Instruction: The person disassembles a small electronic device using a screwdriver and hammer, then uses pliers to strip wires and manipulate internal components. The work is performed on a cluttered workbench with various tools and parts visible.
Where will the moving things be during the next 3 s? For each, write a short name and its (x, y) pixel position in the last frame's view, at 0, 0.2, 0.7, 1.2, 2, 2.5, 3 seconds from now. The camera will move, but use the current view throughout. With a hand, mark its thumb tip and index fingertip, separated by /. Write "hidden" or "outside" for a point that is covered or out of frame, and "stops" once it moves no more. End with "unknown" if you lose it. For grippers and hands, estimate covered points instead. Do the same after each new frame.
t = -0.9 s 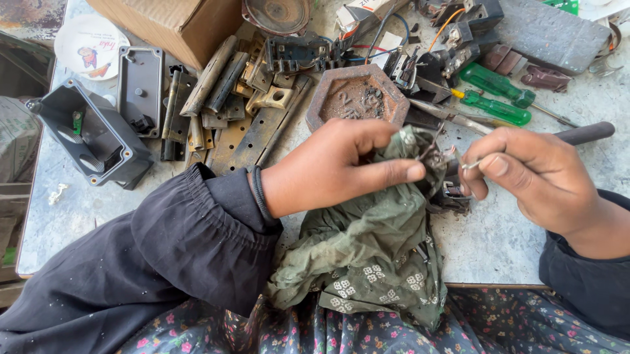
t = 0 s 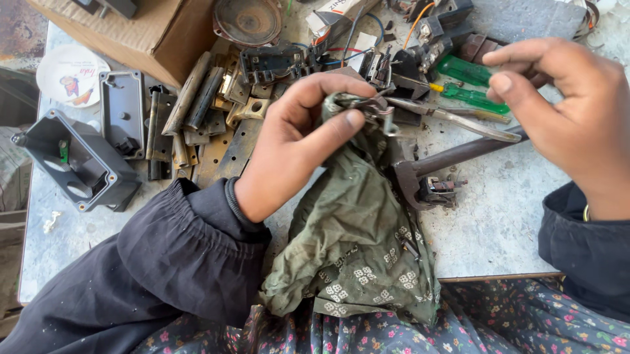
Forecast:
green patterned cloth: (349, 226) (354, 226) (356, 227) (360, 222) (363, 222) (358, 226) (363, 234)
small metal part with copper wires: (379, 110) (373, 116) (367, 122) (370, 113) (374, 125) stops
short wire piece: hidden hidden hidden (407, 164) (413, 203) (416, 231) (416, 231)
left hand: (355, 121)/(363, 100) (345, 114)/(359, 93) (356, 121)/(367, 105) (366, 124)/(370, 105) (370, 133)/(377, 110) (370, 134)/(377, 112) (373, 138)/(381, 102)
right hand: (497, 77)/(495, 60) (481, 90)/(480, 80) (480, 106)/(478, 89) (438, 230)/(413, 174) (466, 243)/(431, 224) (470, 214)/(456, 185) (502, 123)/(507, 91)

